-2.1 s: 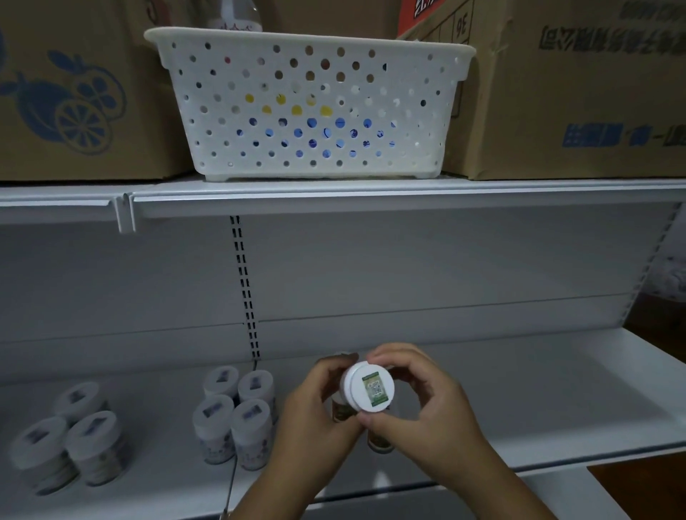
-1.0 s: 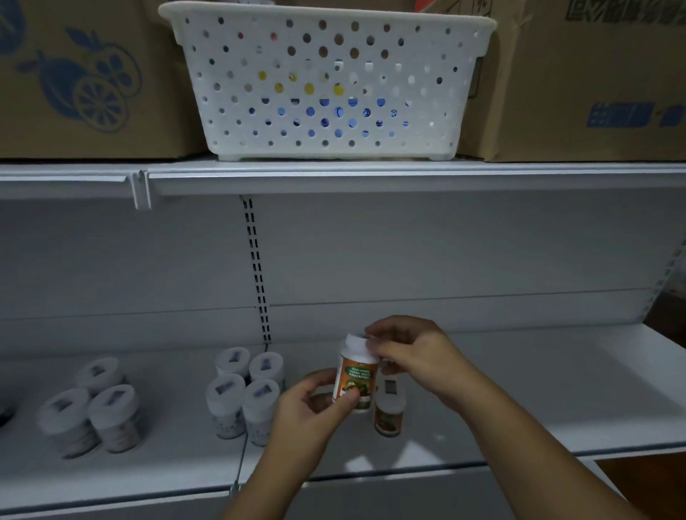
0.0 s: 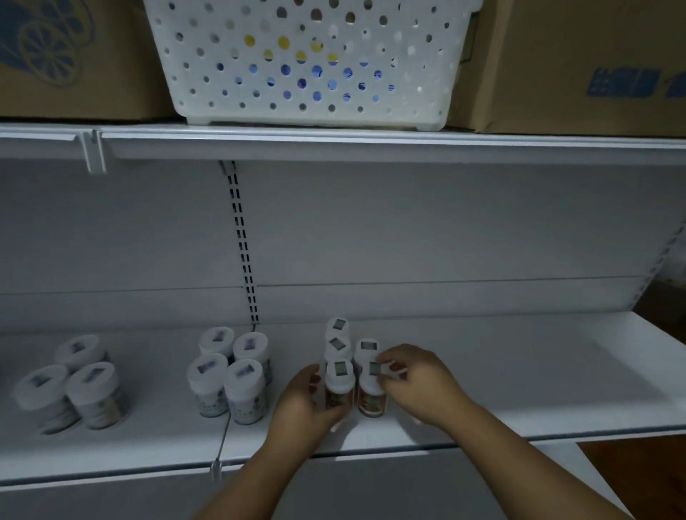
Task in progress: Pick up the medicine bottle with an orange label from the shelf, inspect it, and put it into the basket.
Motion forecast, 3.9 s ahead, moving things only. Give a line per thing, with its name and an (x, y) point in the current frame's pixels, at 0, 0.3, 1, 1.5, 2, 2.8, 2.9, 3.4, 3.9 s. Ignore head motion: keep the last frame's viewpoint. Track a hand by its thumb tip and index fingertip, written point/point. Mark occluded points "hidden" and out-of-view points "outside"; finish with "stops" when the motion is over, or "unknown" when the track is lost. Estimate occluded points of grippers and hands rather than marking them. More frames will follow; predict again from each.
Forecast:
white medicine bottle with orange label: (372, 389) (375, 391) (352, 316) (343, 324) (353, 337) (369, 351) (369, 351) (362, 351) (364, 348)
left hand: (353, 402)/(335, 374) (331, 351)/(322, 325) (338, 326)/(343, 327) (355, 346)/(371, 352) (344, 339)/(343, 321) (372, 389)/(355, 341) (369, 373)/(353, 337) (368, 376)/(351, 335) (373, 375)/(360, 336)
right hand: (380, 376)/(375, 359) (372, 378)/(379, 363) (384, 304)/(390, 307) (374, 293)/(382, 308) (392, 325)/(393, 318) (397, 334)/(387, 328) (397, 341)/(390, 327) (394, 352)/(383, 332) (361, 368)/(379, 323)

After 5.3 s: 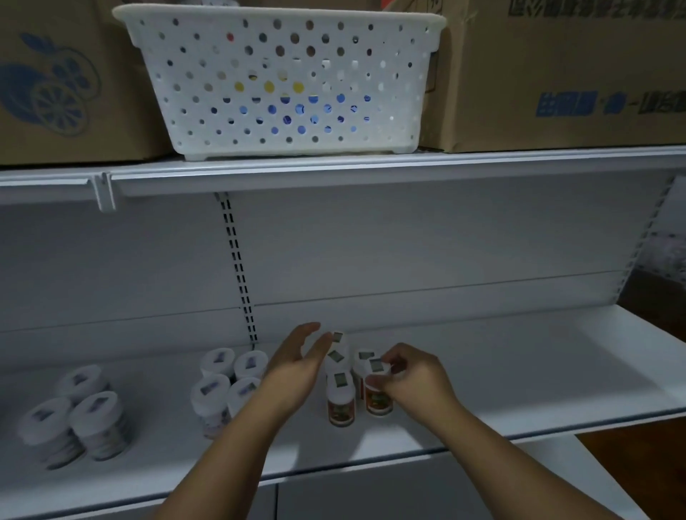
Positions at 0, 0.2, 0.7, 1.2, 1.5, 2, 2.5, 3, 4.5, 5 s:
white medicine bottle with orange label: (336, 361) (336, 361) (333, 365) (328, 318) (358, 336) (360, 351) (352, 354) (346, 356) (351, 344) (335, 322)
left hand: (327, 330)/(323, 318) (323, 342)/(320, 330) (303, 346)/(303, 334) (308, 331)/(313, 318) (337, 340)/(351, 344) (358, 376)/(349, 347) (354, 400)/(337, 351) (350, 397)/(338, 348) (352, 337)/(340, 327) (317, 324)/(306, 310)
right hand: (367, 380)/(381, 367) (365, 389)/(388, 380) (322, 355)/(337, 350) (339, 287)/(346, 294) (378, 301)/(386, 321) (382, 329)/(384, 333) (377, 336)/(373, 343) (368, 345)/(367, 333) (364, 315)/(353, 326) (334, 308)/(335, 296)

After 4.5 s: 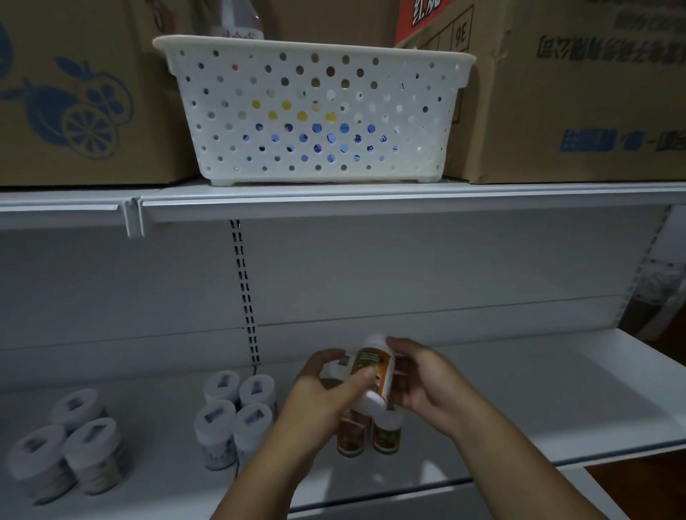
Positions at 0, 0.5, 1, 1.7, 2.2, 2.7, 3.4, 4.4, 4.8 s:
white medicine bottle with orange label: (371, 373) (351, 348) (345, 378) (343, 387) stops
white medicine bottle with orange label: (374, 387) (374, 387) (373, 385) (373, 383) (390, 331) (361, 378) (374, 405) (410, 400) (591, 439)
left hand: (370, 365)/(355, 353) (330, 349)/(318, 333) (314, 362)/(312, 351) (330, 363)/(333, 355) (348, 344)/(359, 352) (330, 363)/(365, 405) (353, 386)/(381, 431) (380, 386)/(417, 424) (548, 424)/(587, 482)
right hand: (379, 340)/(368, 352) (347, 332)/(348, 319) (340, 375)/(343, 365) (369, 382)/(372, 367) (405, 309)/(404, 306) (375, 332)/(393, 358) (376, 340)/(388, 376) (426, 400)/(419, 369) (611, 418)/(594, 402)

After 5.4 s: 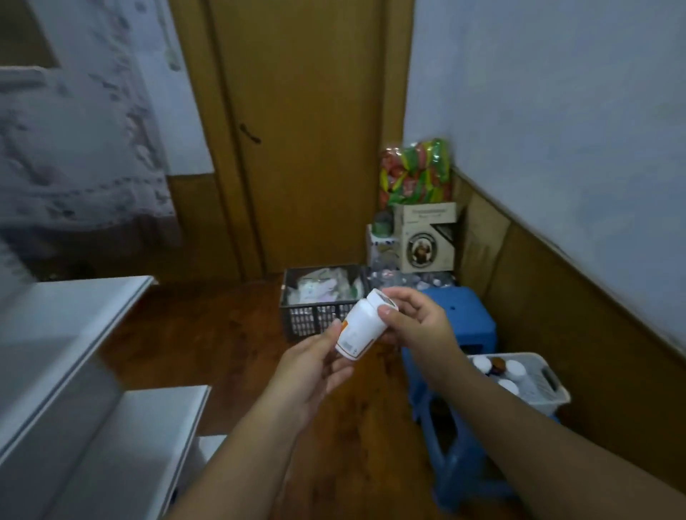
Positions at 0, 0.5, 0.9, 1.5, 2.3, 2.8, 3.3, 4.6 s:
white medicine bottle with orange label: (366, 324) (560, 303) (560, 359) (526, 388) (567, 347) hidden hidden hidden
left hand: (342, 323)/(353, 332) (529, 307)/(527, 316) (538, 358)/(539, 361) (528, 368)/(534, 368) (519, 246)/(505, 227) (307, 205)/(279, 180) unknown
right hand: (373, 309)/(378, 296) (556, 311)/(562, 299) (556, 362)/(567, 353) (519, 386)/(525, 386) (510, 262)/(520, 242) (312, 225)/(309, 185) outside unknown

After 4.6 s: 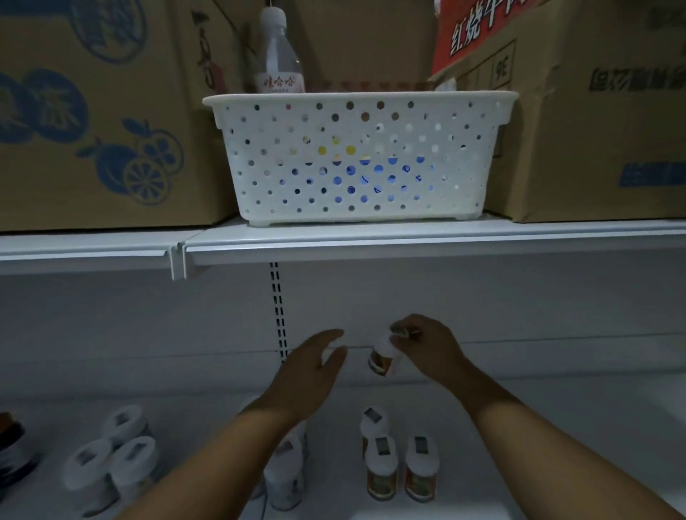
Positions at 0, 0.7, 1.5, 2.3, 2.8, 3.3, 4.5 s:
white medicine bottle with orange label: (386, 352) (394, 397) (375, 450) (428, 463) hidden hidden hidden
left hand: (344, 345)/(344, 324) (400, 414)/(387, 383) (376, 456)/(370, 410) (416, 427)/(459, 472) outside unknown
right hand: (393, 336)/(391, 331) (442, 368)/(432, 365) (429, 416)/(412, 381) (482, 411)/(472, 401) unknown

